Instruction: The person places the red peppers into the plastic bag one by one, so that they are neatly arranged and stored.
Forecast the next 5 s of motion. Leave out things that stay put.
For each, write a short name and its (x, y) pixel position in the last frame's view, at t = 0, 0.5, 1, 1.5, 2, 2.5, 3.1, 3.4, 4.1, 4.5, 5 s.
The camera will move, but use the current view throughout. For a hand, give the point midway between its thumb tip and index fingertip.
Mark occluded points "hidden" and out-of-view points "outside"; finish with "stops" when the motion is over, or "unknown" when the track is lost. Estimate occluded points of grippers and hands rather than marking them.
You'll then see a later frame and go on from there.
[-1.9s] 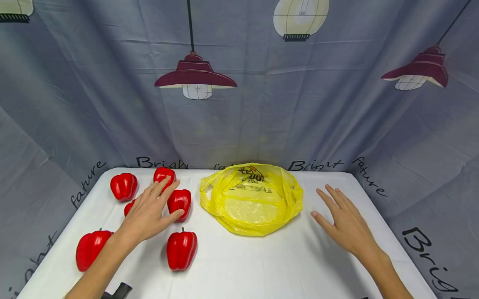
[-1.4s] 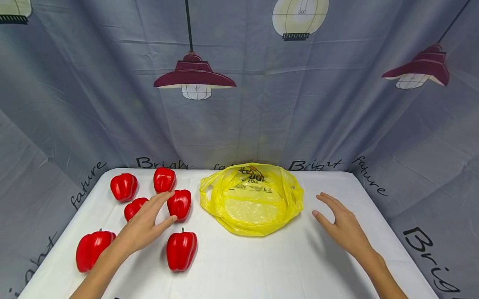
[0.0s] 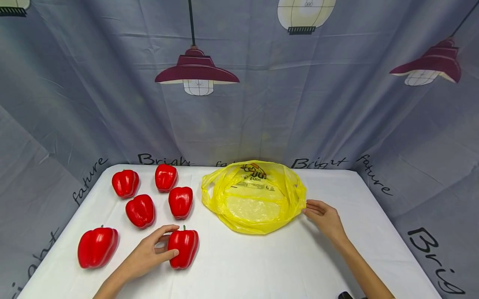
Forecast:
red bell pepper: (183, 248) (186, 247) (197, 241) (227, 214) (254, 196) (269, 185) (274, 182) stops
left hand: (185, 240) (188, 239) (199, 233) (227, 206) (254, 189) (273, 178) (279, 176) stops

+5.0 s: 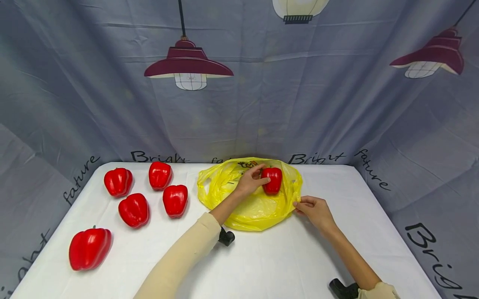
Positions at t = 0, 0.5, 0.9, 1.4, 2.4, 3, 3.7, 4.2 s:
left hand: (274, 172) (266, 173) (251, 174) (213, 177) (178, 189) (179, 193) (182, 195) (184, 191)

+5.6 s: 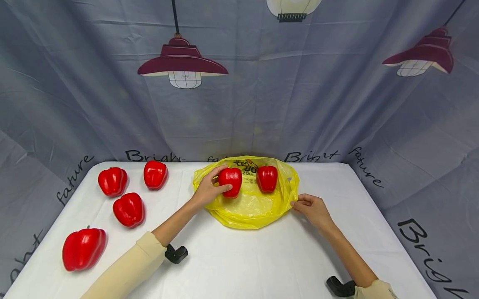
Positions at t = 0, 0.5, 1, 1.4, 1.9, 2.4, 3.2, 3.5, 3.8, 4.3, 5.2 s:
red bell pepper: (231, 182) (241, 178) (245, 176) stops
left hand: (235, 176) (247, 172) (251, 170) (252, 170) (252, 170) (253, 170) (252, 170) (249, 170) (244, 171) (227, 174) (162, 175)

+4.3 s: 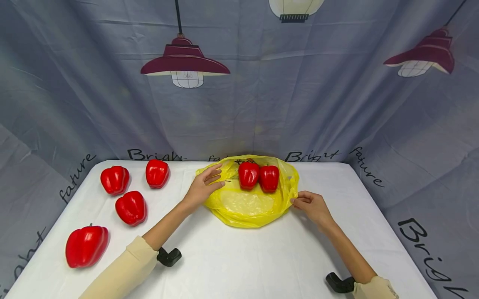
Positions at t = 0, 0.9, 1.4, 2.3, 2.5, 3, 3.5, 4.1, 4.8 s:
red bell pepper: (131, 208) (131, 208) (131, 208) (131, 208) (132, 208) (136, 206) (138, 206) (157, 194) (194, 178)
left hand: (229, 173) (164, 174) (130, 180) (132, 197) (134, 198) (142, 198) (143, 198) (162, 187) (199, 171)

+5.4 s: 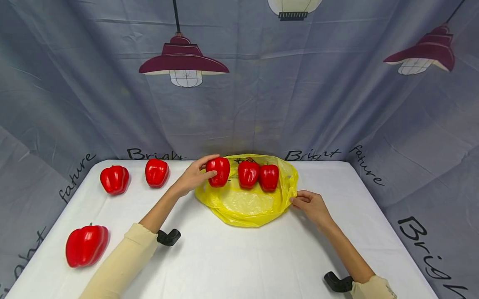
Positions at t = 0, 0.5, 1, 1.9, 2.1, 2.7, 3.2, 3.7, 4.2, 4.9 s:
left hand: (224, 165) (233, 164) (232, 164) (233, 165) (232, 166) (219, 167) (193, 171) (147, 187) (103, 204) (76, 222)

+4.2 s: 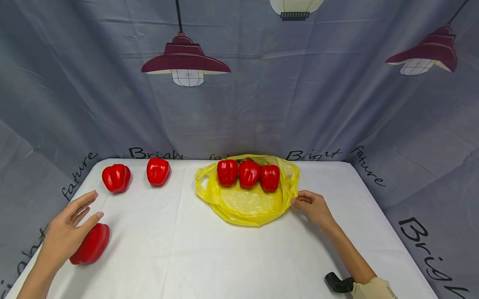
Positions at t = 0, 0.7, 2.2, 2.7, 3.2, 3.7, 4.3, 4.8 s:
red bell pepper: (91, 244) (91, 244) (89, 244) (89, 244) (107, 229) (143, 210) (192, 192) (240, 191)
left hand: (105, 202) (78, 220) (86, 232) (85, 233) (103, 218) (140, 202) (191, 185) (240, 184)

